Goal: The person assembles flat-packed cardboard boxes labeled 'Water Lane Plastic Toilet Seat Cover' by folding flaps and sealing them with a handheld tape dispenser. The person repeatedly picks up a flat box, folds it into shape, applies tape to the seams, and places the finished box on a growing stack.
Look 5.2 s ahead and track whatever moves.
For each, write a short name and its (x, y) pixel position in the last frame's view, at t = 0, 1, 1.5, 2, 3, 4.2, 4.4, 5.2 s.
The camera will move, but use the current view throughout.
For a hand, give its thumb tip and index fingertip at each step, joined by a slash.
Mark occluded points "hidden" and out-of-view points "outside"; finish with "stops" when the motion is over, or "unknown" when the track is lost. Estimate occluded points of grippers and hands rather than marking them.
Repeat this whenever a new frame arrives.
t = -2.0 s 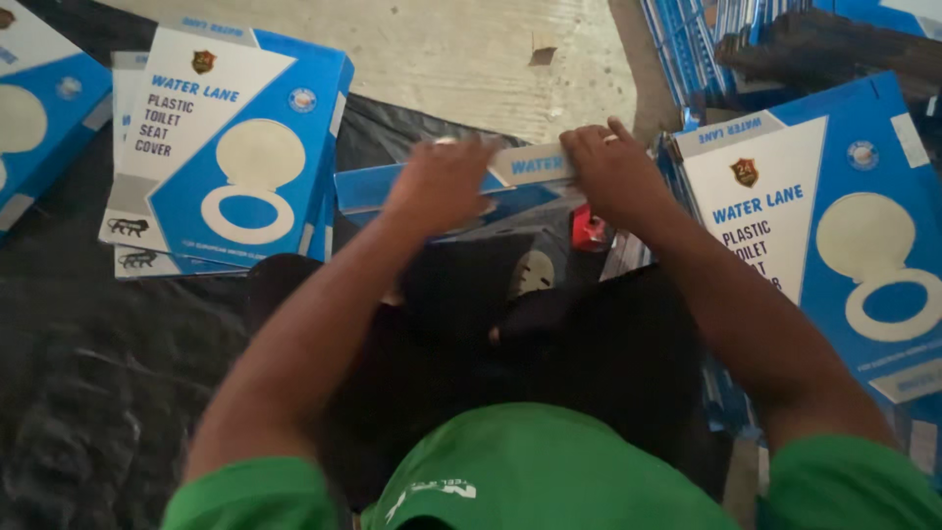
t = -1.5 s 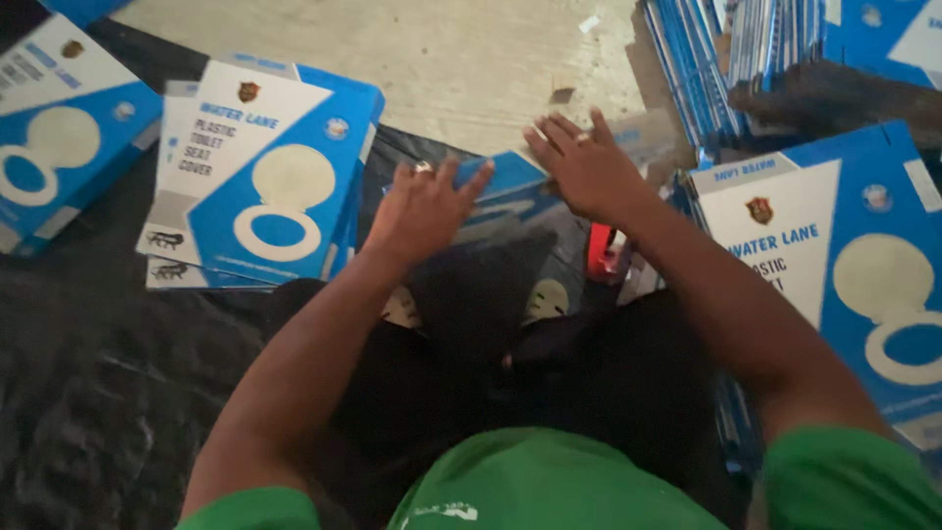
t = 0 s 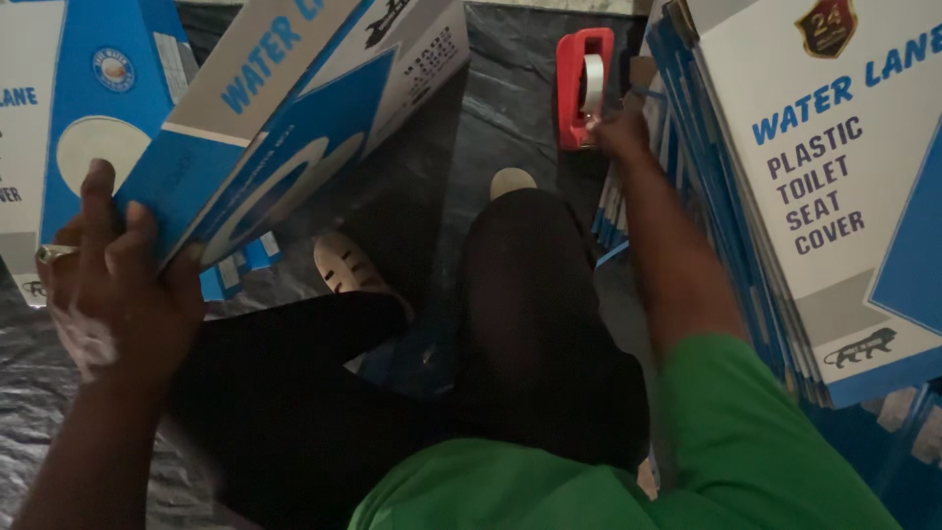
blue and white toilet seat cover box: (294, 118) (267, 128) (254, 127) (300, 94) (235, 127) (247, 128) (250, 117) (216, 152)
left hand: (184, 245)/(135, 224) (166, 240)/(124, 204) (146, 237)/(111, 204) (186, 220)/(151, 180) (210, 211)/(167, 165) (220, 212)/(181, 166) (217, 211)/(175, 165) (202, 249)/(138, 216)
right hand: (589, 126)/(606, 108) (595, 161)/(595, 157) (583, 168)/(578, 168) (602, 180)/(585, 185) (307, 93)/(324, 101) (307, 106)/(290, 20) (283, 52)/outside (240, 127)/(162, 100)

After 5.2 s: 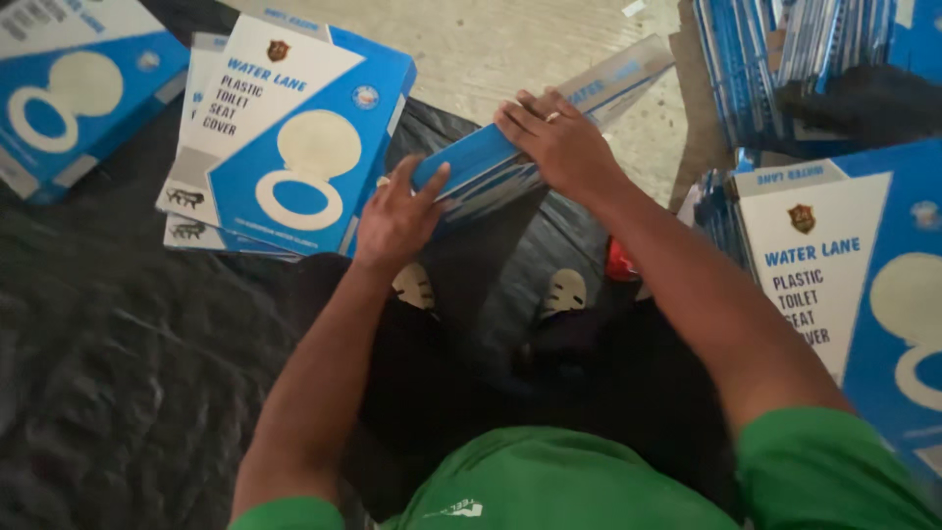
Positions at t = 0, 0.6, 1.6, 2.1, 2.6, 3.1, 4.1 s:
blue and white toilet seat cover box: (512, 147) (543, 136) (537, 157) (512, 145) (497, 156) (524, 146) (529, 148)
left hand: (446, 203)/(447, 164) (441, 202)/(443, 171) (446, 226)/(445, 194) (432, 229)/(430, 192) (432, 225)/(431, 187) (436, 215)/(462, 184) (469, 217)/(468, 185)
right hand: (523, 141)/(495, 109) (635, 266)/(635, 266) (615, 269)/(623, 264) (607, 265)/(606, 263) (602, 284)/(602, 284) (616, 282)/(611, 281) (516, 189)/(516, 189)

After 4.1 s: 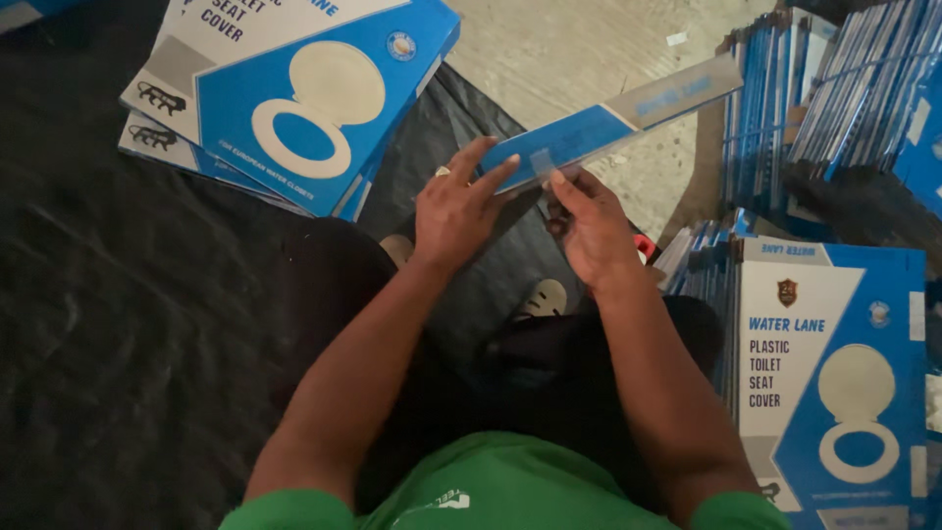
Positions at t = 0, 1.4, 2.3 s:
left hand: (500, 197)/(515, 160) (504, 192)/(510, 156) (556, 141)/(555, 108)
right hand: (559, 180)/(557, 179) (533, 151)/(560, 119) (603, 280)/(610, 269)

